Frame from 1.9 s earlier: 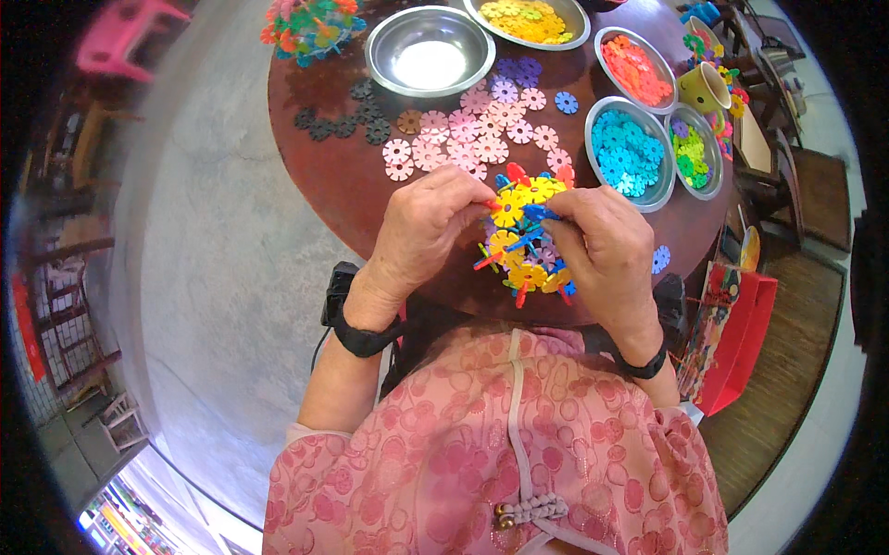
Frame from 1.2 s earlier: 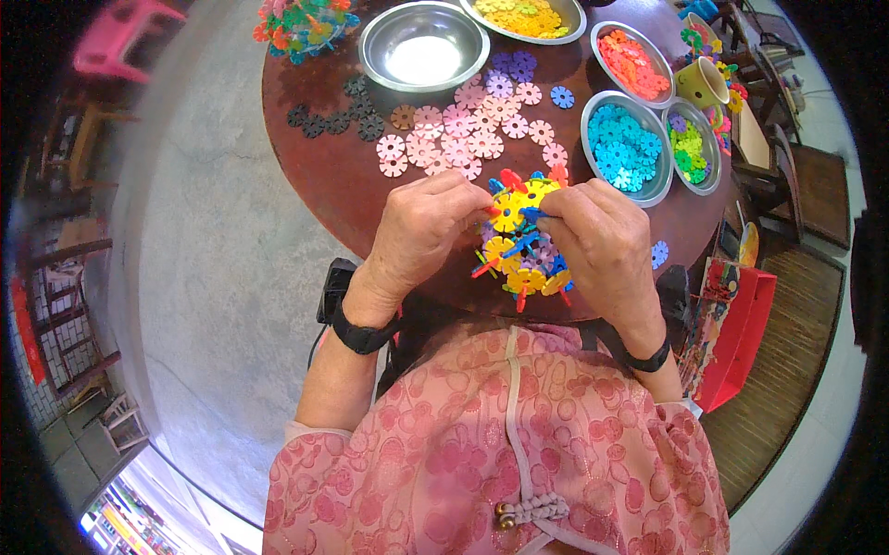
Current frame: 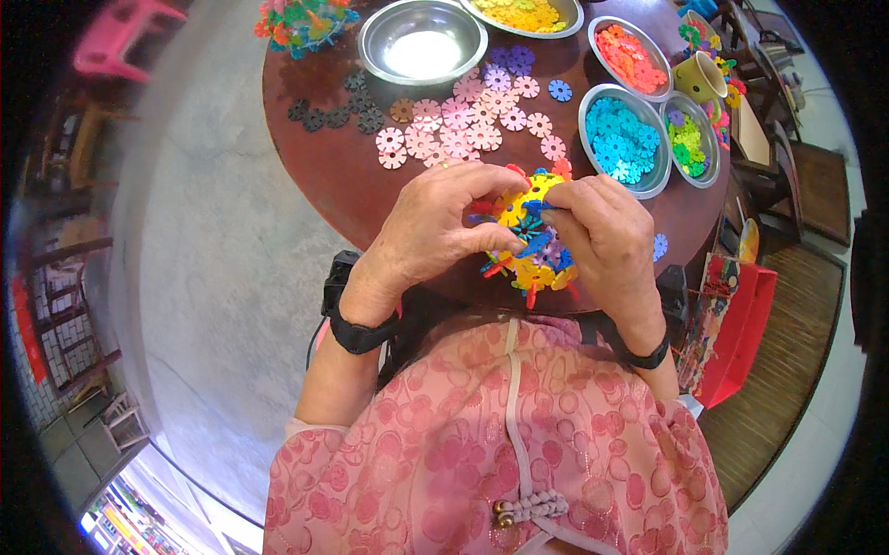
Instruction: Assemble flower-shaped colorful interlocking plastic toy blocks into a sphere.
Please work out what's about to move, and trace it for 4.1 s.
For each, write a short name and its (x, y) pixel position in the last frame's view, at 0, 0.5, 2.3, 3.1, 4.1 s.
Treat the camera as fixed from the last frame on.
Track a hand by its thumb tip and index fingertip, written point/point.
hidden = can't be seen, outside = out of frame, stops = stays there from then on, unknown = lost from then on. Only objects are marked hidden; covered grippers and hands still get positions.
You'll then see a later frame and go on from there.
multicolored flower-block sphere: (532, 236) (545, 226) (546, 236) (546, 241) (548, 258)
dark blue flower disc: (536, 207) (545, 207) (555, 215) (551, 222) (557, 235)
left hand: (514, 230)/(515, 184) (497, 213)/(499, 190) (498, 213)/(506, 204) (499, 221)/(503, 213) (505, 231)/(513, 223)
right hand: (553, 209)/(557, 202) (562, 207)/(565, 198) (564, 216)/(572, 211) (565, 223)/(576, 222) (570, 238)/(579, 233)

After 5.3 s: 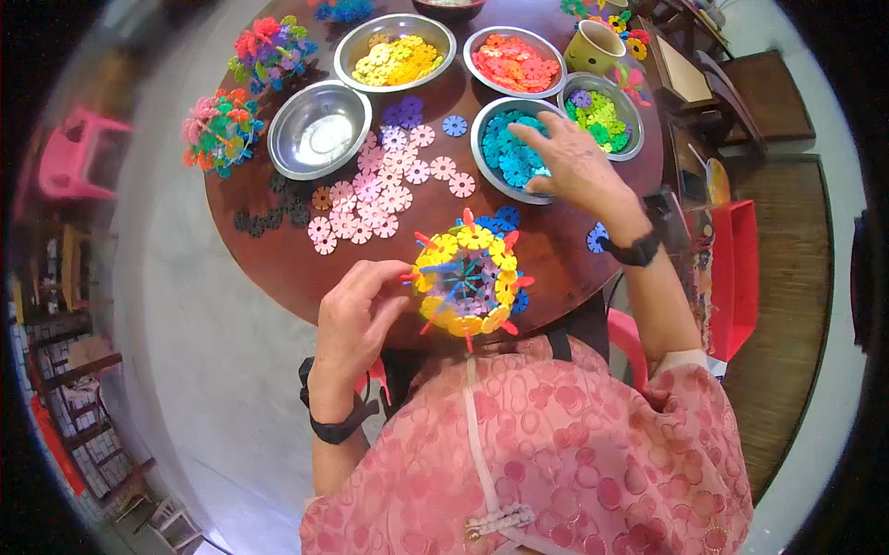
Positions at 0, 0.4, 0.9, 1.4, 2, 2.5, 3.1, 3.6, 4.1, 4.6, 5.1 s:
multicolored flower-block sphere: (465, 280) (466, 279) (466, 279) (470, 283) (439, 279) (436, 279) (466, 279) (463, 279) (463, 280) (461, 282) (463, 287)
light blue flower disc: (596, 243) (596, 243) (596, 243) (596, 243) (586, 212) (587, 211) (556, 227) (521, 254) (445, 269) (444, 276) (441, 279)
left hand: (399, 292)/(405, 267) (378, 264)/(383, 237) (391, 251)/(396, 229) (429, 301)/(415, 246) (390, 305)/(370, 259) (389, 305)/(372, 265) (423, 309)/(402, 279) (408, 288)/(402, 271) (411, 282)/(409, 271) (418, 278)/(415, 269) (426, 282)/(422, 276)
right hand: (540, 166)/(521, 125) (543, 143)/(528, 123) (566, 133)/(555, 118) (615, 221)/(617, 196) (587, 221)/(592, 193) (582, 217)/(591, 194) (559, 230)/(562, 210) (544, 250)/(543, 238) (477, 259)/(470, 250) (472, 266)/(470, 259) (473, 272)/(472, 265)

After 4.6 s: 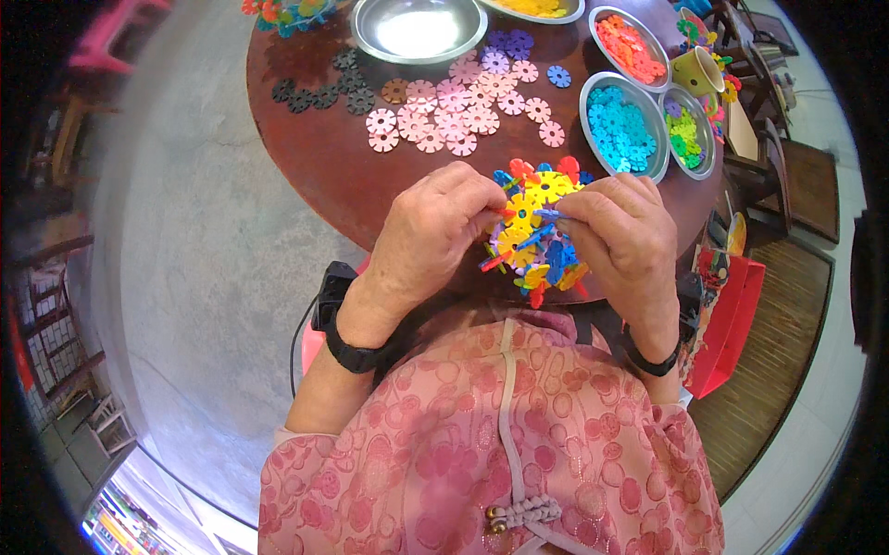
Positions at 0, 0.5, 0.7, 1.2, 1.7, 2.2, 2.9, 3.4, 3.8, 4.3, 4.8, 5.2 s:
multicolored flower-block sphere: (539, 230) (540, 237) (540, 235) (549, 236) (531, 240) (504, 230) (531, 236) (528, 231) (531, 233) (530, 237) stops
light blue flower disc: (550, 215) (545, 217) (541, 212) (545, 227) (513, 233) hidden hidden hidden hidden hidden hidden hidden
dark blue flower disc: (584, 184) (584, 184) (584, 184) (584, 184) (584, 184) (585, 196) (567, 216) (544, 212) (546, 218) (544, 223) (532, 225) (536, 228)
left hand: (489, 210)/(494, 199) (499, 217)/(500, 210) (496, 217)/(496, 209) (474, 207)/(481, 192) (479, 189)/(494, 178) (440, 196)/(446, 181) (469, 217)/(473, 203) (472, 206)/(478, 195) (477, 213)/(483, 200) unknown
right hand: (563, 216)/(569, 208) (563, 223)/(570, 215) (561, 223)/(568, 213) (659, 211)/(666, 195) (621, 221)/(626, 201) (581, 203)/(590, 186) (579, 225)/(585, 212) (556, 220)/(566, 209) (557, 225)/(563, 211) (561, 228)/(566, 220) (551, 234)/(556, 221) (558, 233)/(558, 218)

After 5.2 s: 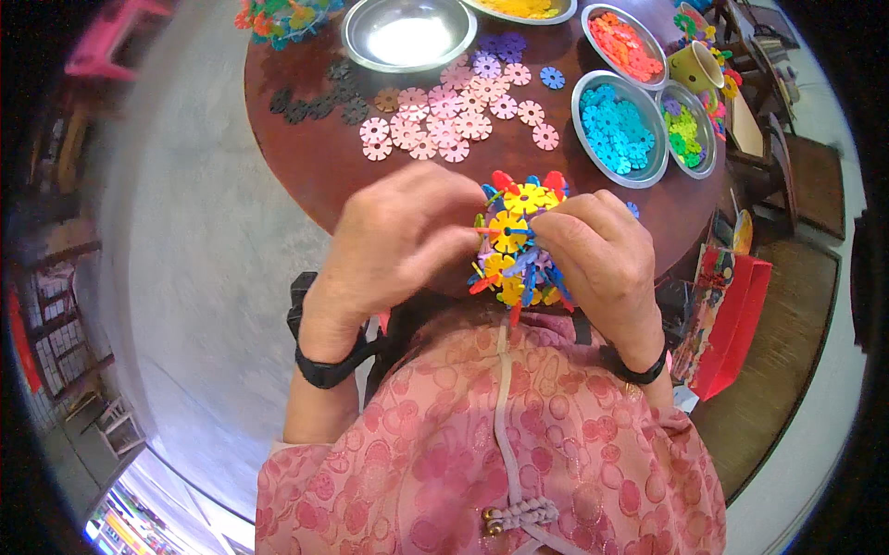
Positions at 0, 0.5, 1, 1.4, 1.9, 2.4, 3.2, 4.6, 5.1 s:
multicolored flower-block sphere: (524, 246) (503, 218) (517, 209) (537, 213) (539, 213) (534, 214) (537, 228) (537, 243) (541, 241)
dark blue flower disc: (559, 273) (559, 273) (570, 232) (594, 225) (621, 225) (546, 196) (537, 208) (550, 237) (559, 232)
left hand: (465, 224)/(469, 194) (422, 182)/(432, 174) (437, 200)/(441, 190) (460, 215)/(462, 202) (467, 216)/(468, 205) (472, 214)/(475, 201) (472, 209)/(480, 199) (491, 227)/(490, 214) (495, 228)/(497, 216)
right hand: (549, 237)/(548, 223) (623, 213)/(628, 200) (571, 248)/(587, 226) (598, 229)/(609, 212) (619, 228)/(626, 214) (566, 201)/(573, 189) (555, 206)/(561, 198) (574, 242)/(572, 228) (582, 242)/(581, 223)

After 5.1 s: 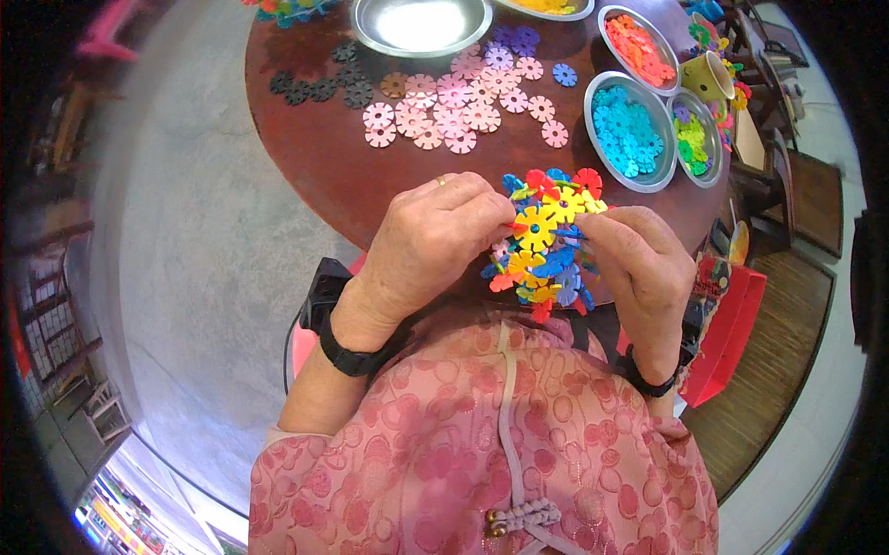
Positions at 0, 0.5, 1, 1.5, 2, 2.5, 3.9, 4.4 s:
multicolored flower-block sphere: (547, 241) (545, 246) (544, 250) (545, 266) (507, 205) (532, 223) (535, 233) (542, 239)
dark blue flower disc: (567, 233) (560, 237) (543, 248) hidden hidden hidden hidden hidden
dark blue flower disc: hidden hidden hidden hidden (575, 218) (630, 219) (557, 214) (554, 217)
left hand: (500, 225)/(504, 212) (502, 225)/(509, 216) (478, 225)/(492, 198) (499, 219)/(516, 207) (428, 172)/(437, 161) (466, 197)/(473, 184) (491, 202)/(495, 191) (500, 210)/(506, 201)
right hand: (589, 245)/(591, 225) (576, 243)/(582, 231) (569, 257)/(572, 244) (571, 261)/(575, 247) (582, 232)/(589, 210) (627, 227)/(633, 211) (568, 220)/(578, 209) (570, 223)/(581, 217)

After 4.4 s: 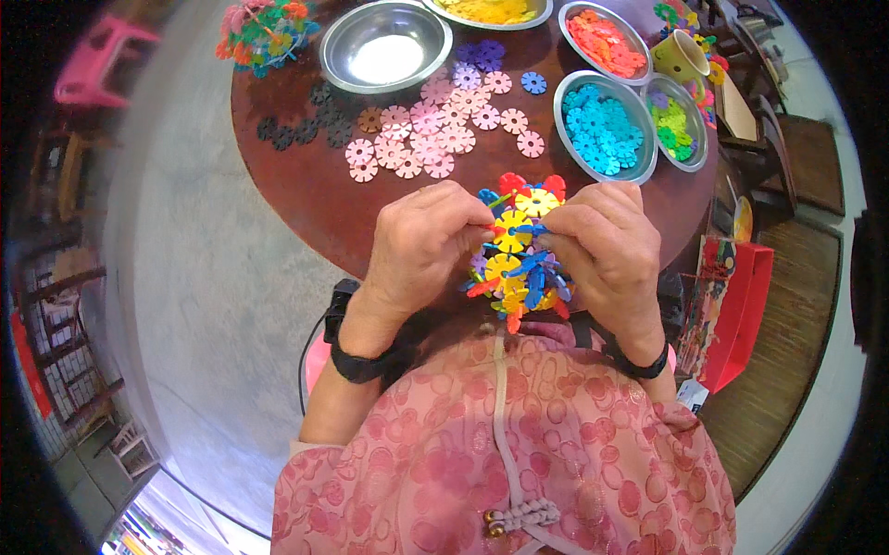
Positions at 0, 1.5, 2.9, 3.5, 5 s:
multicolored flower-block sphere: (522, 251) (478, 255) (515, 260) (518, 265) (526, 266)
dark blue flower disc: hidden (531, 202) (533, 236) (534, 244) (540, 242)
left hand: (481, 228)/(485, 219) (402, 253)/(406, 240) (461, 236)/(461, 227) (462, 240)/(471, 233) (471, 242)/(477, 232)
right hand: (548, 232)/(556, 225) (541, 207)/(546, 188) (542, 240)/(548, 230) (544, 244)/(553, 240) (558, 247)/(565, 240)

